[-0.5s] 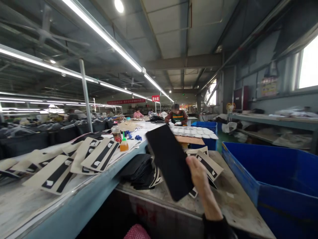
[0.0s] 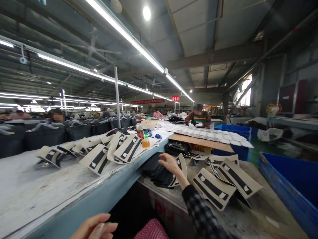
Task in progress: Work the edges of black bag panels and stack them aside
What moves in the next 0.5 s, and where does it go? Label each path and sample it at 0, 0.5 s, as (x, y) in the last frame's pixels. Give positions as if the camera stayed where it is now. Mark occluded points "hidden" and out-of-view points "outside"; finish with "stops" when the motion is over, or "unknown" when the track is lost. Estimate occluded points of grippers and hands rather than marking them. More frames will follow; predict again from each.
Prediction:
black bag panel: (160, 167) (154, 159)

